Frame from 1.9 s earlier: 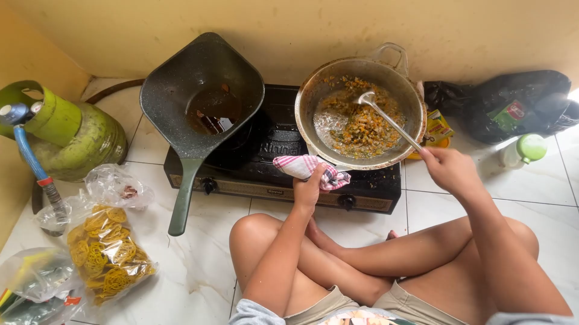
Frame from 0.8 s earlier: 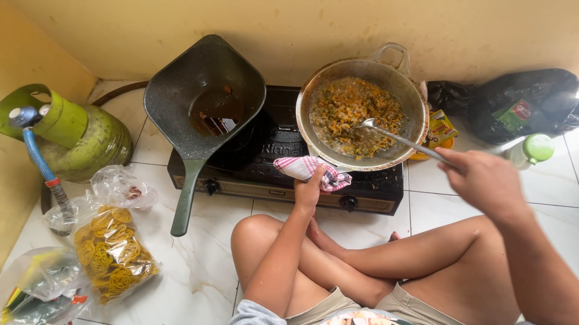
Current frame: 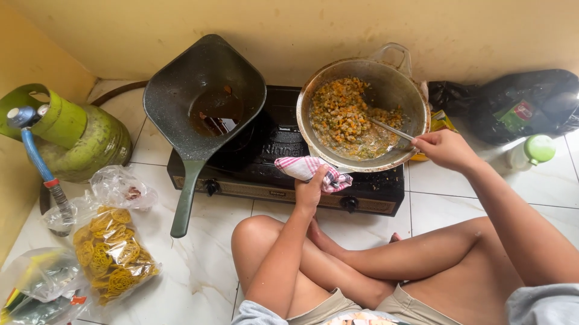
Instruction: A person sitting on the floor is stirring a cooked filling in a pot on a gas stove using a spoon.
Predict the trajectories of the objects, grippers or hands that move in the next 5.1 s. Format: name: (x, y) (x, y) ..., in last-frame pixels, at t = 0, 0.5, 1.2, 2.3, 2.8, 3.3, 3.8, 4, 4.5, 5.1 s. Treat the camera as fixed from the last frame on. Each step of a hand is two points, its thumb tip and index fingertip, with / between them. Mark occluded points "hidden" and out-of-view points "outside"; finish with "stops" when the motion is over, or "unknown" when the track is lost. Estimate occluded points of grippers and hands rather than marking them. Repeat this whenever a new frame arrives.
long-handled metal spatula: (389, 128) (386, 138) (428, 172) (409, 137) (366, 128) (430, 143) (448, 156) (412, 146) (434, 95) (389, 126)
right hand: (414, 140)/(412, 149) (438, 175)/(429, 163) (481, 216)/(471, 191) (460, 127)/(448, 123) (406, 143)/(400, 140) (475, 174)/(470, 178) (493, 181)/(486, 168) (451, 169)/(447, 158) (486, 121)/(479, 121) (411, 142)/(413, 138)

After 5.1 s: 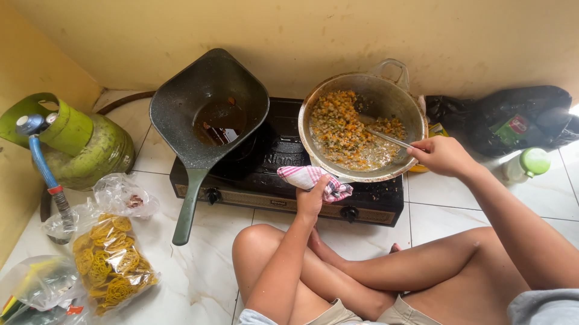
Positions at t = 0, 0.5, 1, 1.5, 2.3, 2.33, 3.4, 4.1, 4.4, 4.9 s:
long-handled metal spatula: (387, 137) (398, 151) (431, 177) (389, 156) (386, 160) (382, 159) (360, 132) (425, 152) (375, 146) (385, 128)
left hand: (328, 174)/(319, 174) (327, 176)/(322, 176) (329, 179)/(329, 191) (328, 178)/(325, 180) (328, 178)/(325, 177) (328, 178)/(325, 177) (329, 179)/(326, 179) (328, 179)/(326, 179) (329, 179)/(326, 177) (326, 176)/(320, 181)
right hand: (409, 152)/(411, 149) (457, 182)/(441, 171) (498, 206)/(479, 191) (422, 187)/(417, 172) (433, 187)/(426, 176) (430, 187)/(423, 176) (397, 139)/(404, 148) (487, 153)/(477, 143) (422, 140)/(411, 135) (411, 151)/(416, 156)

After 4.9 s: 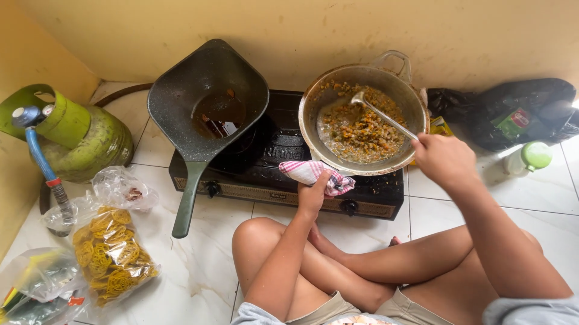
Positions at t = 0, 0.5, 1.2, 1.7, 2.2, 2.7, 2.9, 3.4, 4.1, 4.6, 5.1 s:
long-handled metal spatula: (387, 118) (445, 152) (394, 151) (406, 145) (418, 113) (388, 129) (401, 138) (408, 97) (388, 89) (364, 133) (428, 151)
right hand: (414, 142)/(418, 147) (488, 194)/(490, 186) (432, 186)/(430, 169) (450, 181)/(441, 167) (447, 131)/(444, 141) (424, 160)/(419, 147) (445, 170)/(440, 159) (437, 111)/(436, 109) (411, 113)/(412, 108) (420, 171)/(400, 153) (515, 191)/(482, 172)

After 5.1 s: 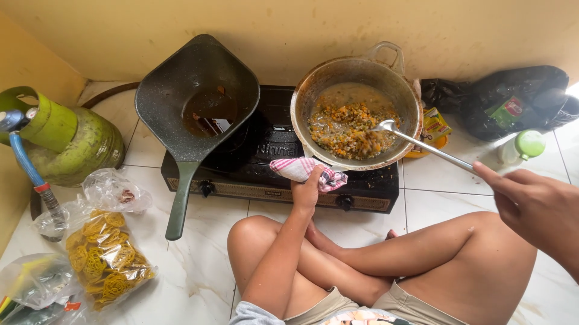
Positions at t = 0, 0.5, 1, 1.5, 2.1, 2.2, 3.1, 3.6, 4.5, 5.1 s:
long-handled metal spatula: (423, 145) (384, 146) (401, 117) (427, 144) (394, 148) (421, 146) (445, 135) (440, 96) (387, 128) (444, 166)
right hand: (511, 183)/(479, 165) (416, 183)/(410, 167) (435, 152)/(430, 138) (478, 178)/(463, 157) (435, 174)/(427, 160) (471, 168)/(457, 155) (492, 150)/(471, 142) (487, 115)/(486, 127) (431, 155)/(427, 151) (502, 194)/(489, 176)

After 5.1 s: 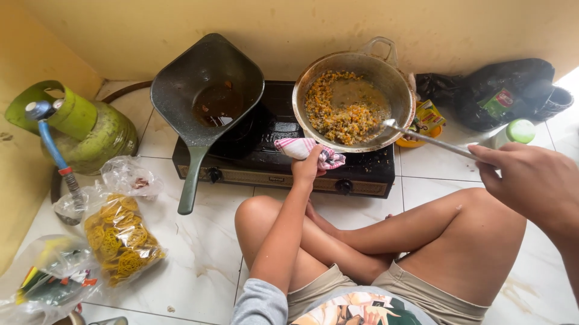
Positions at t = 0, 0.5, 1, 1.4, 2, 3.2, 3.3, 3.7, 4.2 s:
long-handled metal spatula: (432, 141) (383, 120) (391, 119) (407, 107) (363, 119) (385, 88) (403, 87) (380, 120) (392, 94)
right hand: (485, 162)/(473, 147) (404, 130)/(413, 137) (417, 123)/(423, 124) (439, 107)/(445, 112) (406, 109)/(395, 111) (417, 91)/(416, 89) (440, 85)/(442, 84) (420, 100)/(417, 112) (428, 97)/(425, 101)

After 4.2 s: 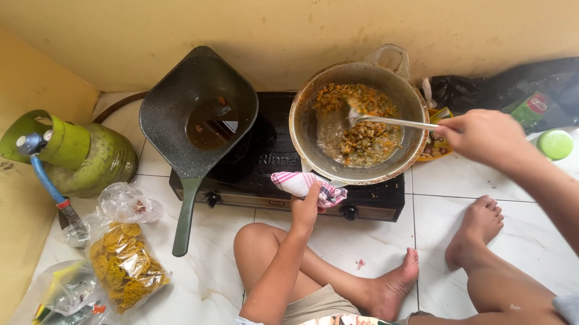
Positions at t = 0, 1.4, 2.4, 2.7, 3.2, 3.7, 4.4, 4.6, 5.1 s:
long-handled metal spatula: (398, 122) (429, 113) (383, 109) (410, 85) (369, 95) (398, 126) (396, 123) (431, 132) (402, 129)
left hand: (319, 184)/(321, 187) (318, 183)/(309, 174) (318, 182)/(318, 184) (319, 182)/(321, 189) (318, 182)/(320, 188) stops
right hand: (440, 129)/(437, 130) (470, 125)/(466, 115) (418, 118)/(417, 116) (468, 99)/(468, 106) (404, 94)/(396, 92) (482, 132)/(439, 123) (462, 140)/(434, 124) (517, 150)/(473, 130) (472, 149)/(435, 134)

